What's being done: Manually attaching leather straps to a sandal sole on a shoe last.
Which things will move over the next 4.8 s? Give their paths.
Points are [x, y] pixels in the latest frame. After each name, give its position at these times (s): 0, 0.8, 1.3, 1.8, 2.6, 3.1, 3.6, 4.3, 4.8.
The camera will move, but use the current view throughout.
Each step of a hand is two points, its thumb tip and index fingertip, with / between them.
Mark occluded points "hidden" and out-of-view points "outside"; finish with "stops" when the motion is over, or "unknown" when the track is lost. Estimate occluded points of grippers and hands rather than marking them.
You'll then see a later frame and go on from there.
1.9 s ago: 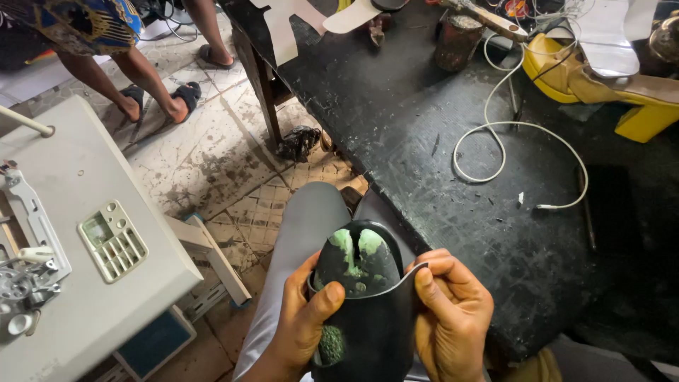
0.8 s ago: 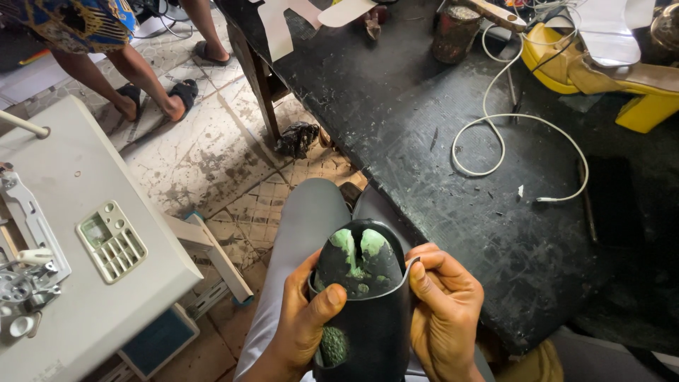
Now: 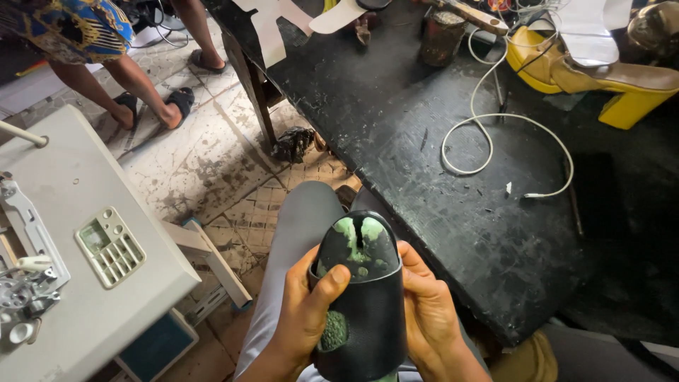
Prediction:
green shoe last with black leather sandal: [360, 299] [358, 315] [357, 321] [358, 321] [352, 317] [355, 321] [358, 321] [358, 328] [360, 330]
left hand: [343, 268]/[358, 246] [343, 274]/[360, 254] [337, 273]/[357, 259] [341, 271]/[358, 257] [329, 265]/[346, 259] [335, 272]/[352, 263] [340, 269]/[357, 264] [339, 272]/[357, 264] [334, 265]/[355, 262]
right hand: [395, 269]/[390, 253] [400, 252]/[385, 265] [395, 253]/[370, 243] [389, 268]/[391, 238] [385, 252]/[370, 231] [383, 264]/[368, 229] [381, 267]/[367, 219] [401, 269]/[384, 274] [372, 281]/[372, 273]

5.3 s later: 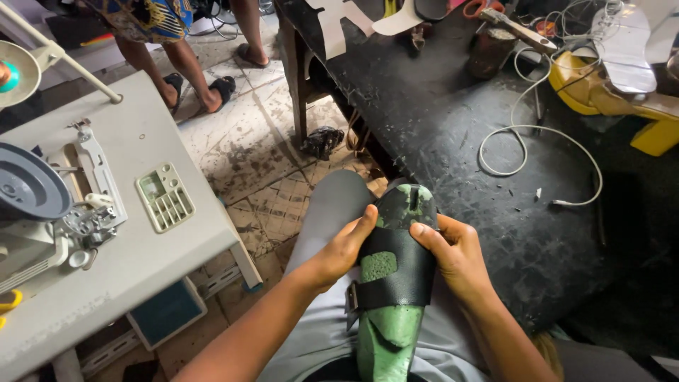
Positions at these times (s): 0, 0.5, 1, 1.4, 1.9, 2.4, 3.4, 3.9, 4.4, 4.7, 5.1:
green shoe last with black leather sandal: [396, 280] [398, 277] [393, 276] [375, 273] [366, 269] [358, 261] [364, 271] stops
left hand: [370, 207]/[403, 217] [368, 250]/[389, 260] [376, 251]/[394, 250] [346, 239]/[375, 243] [332, 228]/[361, 224] [315, 229]/[349, 223] [333, 239]/[369, 247] [343, 243]/[371, 253] [337, 238]/[378, 249] [337, 240]/[374, 248] [331, 242]/[368, 248]
right hand: [417, 228]/[407, 230] [421, 223]/[410, 229] [410, 213]/[403, 224] [417, 205]/[401, 225] [408, 242]/[401, 249] [410, 237]/[404, 242] [404, 254]/[398, 250] [404, 257]/[384, 250] [405, 253]/[400, 247] stops

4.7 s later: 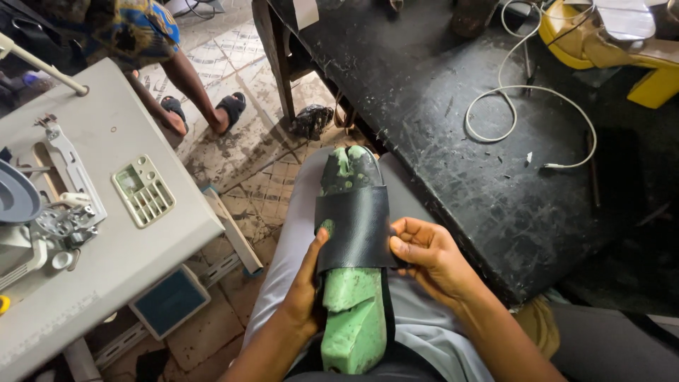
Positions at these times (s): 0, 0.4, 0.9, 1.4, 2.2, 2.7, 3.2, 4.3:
green shoe last with black leather sandal: [353, 261] [352, 260] [347, 262] [357, 261] [361, 263] [368, 266] [363, 267] [369, 268]
left hand: [320, 232]/[361, 237] [315, 234]/[356, 237] [317, 237]/[358, 239] [321, 240]/[362, 248] [323, 242]/[363, 245] [341, 240]/[370, 253] [332, 244]/[365, 256] [336, 240]/[372, 253]
right hand: [393, 240]/[390, 234] [392, 239]/[390, 233] [409, 212]/[388, 232] [403, 203]/[376, 230] [400, 206]/[380, 239] [401, 219]/[385, 241] [395, 214]/[376, 242] [402, 219]/[377, 231]

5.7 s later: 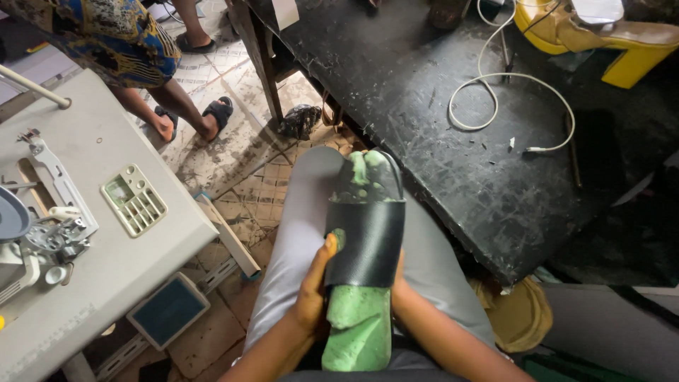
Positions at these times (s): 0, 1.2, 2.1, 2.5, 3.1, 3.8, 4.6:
green shoe last with black leather sandal: [363, 261] [364, 257] [365, 252] [362, 252] [377, 253] [396, 255] [406, 252]
left hand: [325, 239]/[365, 243] [335, 232]/[366, 232] [339, 234]/[364, 234] [334, 237]/[359, 234] [348, 231]/[372, 229] [364, 246]/[358, 249] [325, 250]/[318, 269]
right hand: [379, 231]/[372, 214] [388, 231]/[387, 228] [386, 224]/[369, 230] [386, 229]/[373, 235] [401, 223]/[377, 230] [412, 209]/[408, 196] [441, 202]/[417, 196]

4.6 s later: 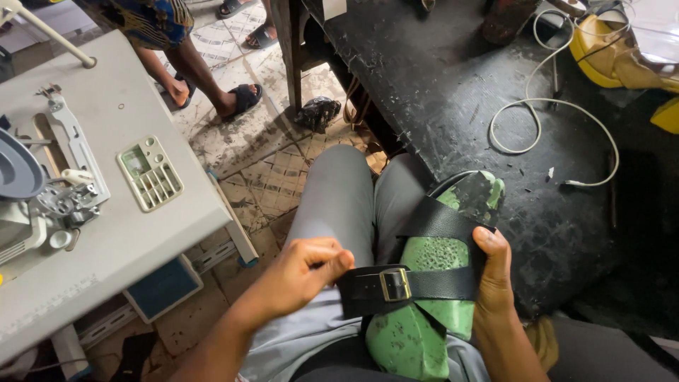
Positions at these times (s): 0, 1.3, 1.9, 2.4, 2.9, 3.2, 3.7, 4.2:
left hand: [351, 259]/[338, 277] [389, 232]/[406, 241] [385, 234]/[401, 242] [386, 237]/[402, 257] [377, 232]/[397, 245] [382, 230]/[394, 248] [384, 230]/[409, 233] [378, 240]/[394, 235]
right hand: [479, 228]/[450, 217] [472, 233]/[451, 217] [460, 230]/[449, 214] [464, 225]/[451, 200] [456, 231]/[474, 168] [456, 230]/[479, 162] [458, 232]/[469, 166] [463, 233]/[474, 168]

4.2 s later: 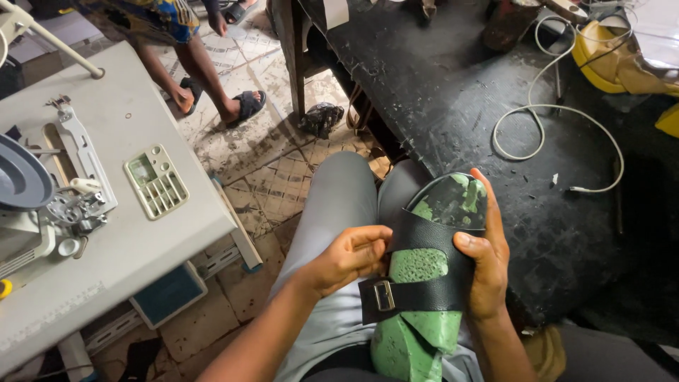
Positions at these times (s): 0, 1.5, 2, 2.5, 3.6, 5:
left hand: [379, 244]/[395, 239] [380, 260]/[378, 249] [383, 233]/[399, 241] [380, 235]/[419, 236] [379, 231]/[420, 240] [377, 246]/[391, 258]
right hand: [463, 237]/[474, 172] [461, 238]/[468, 175] [458, 240]/[466, 176] [455, 237]/[462, 175] [449, 235]/[459, 170] [451, 238]/[463, 175]

